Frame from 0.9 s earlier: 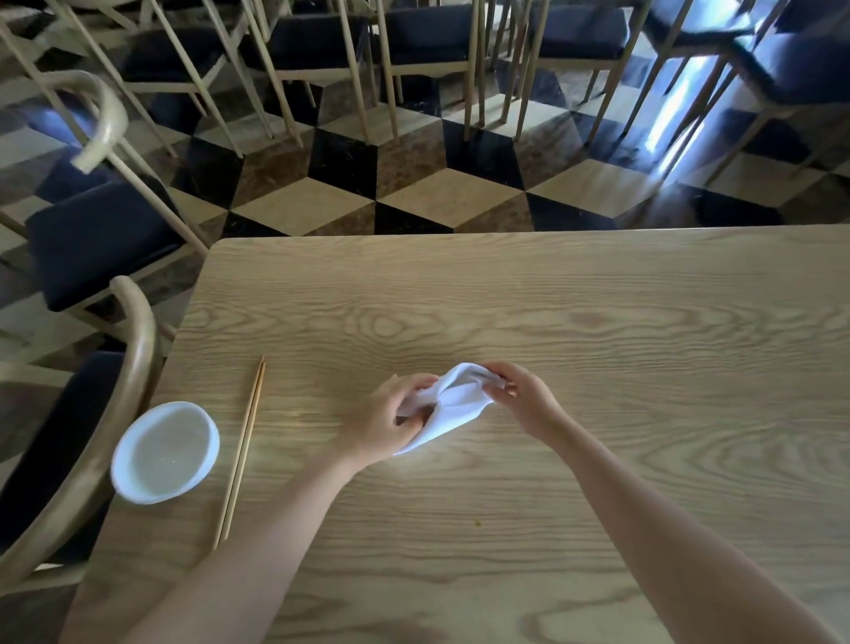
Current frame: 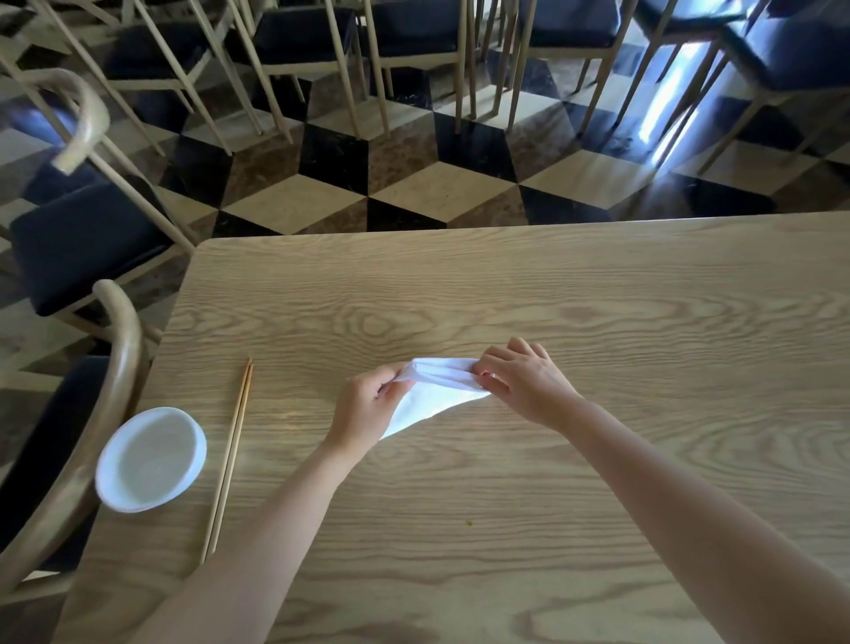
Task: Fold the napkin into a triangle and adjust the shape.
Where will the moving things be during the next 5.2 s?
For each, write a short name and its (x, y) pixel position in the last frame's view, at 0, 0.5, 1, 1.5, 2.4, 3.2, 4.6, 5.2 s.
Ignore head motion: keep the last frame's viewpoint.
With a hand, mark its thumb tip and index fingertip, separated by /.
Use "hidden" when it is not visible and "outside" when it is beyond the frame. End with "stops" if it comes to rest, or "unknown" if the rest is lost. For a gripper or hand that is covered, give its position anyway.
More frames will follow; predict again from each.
white cloth napkin: (432, 389) (426, 392) (445, 409) (411, 422) (422, 402) (425, 405) (292, 426) (296, 449)
left hand: (408, 377)/(415, 374) (402, 359)/(399, 377) (438, 394)/(441, 376) (473, 375)/(472, 386) (427, 442)/(413, 401) (412, 398)/(404, 399) (281, 465)/(280, 458) (288, 520)/(268, 503)
right hand: (477, 377)/(475, 373) (485, 366)/(482, 370) (484, 422)/(489, 406) (484, 404)/(487, 400) (458, 404)/(438, 371) (464, 412)/(465, 370) (338, 470)/(335, 425) (326, 415)/(320, 402)

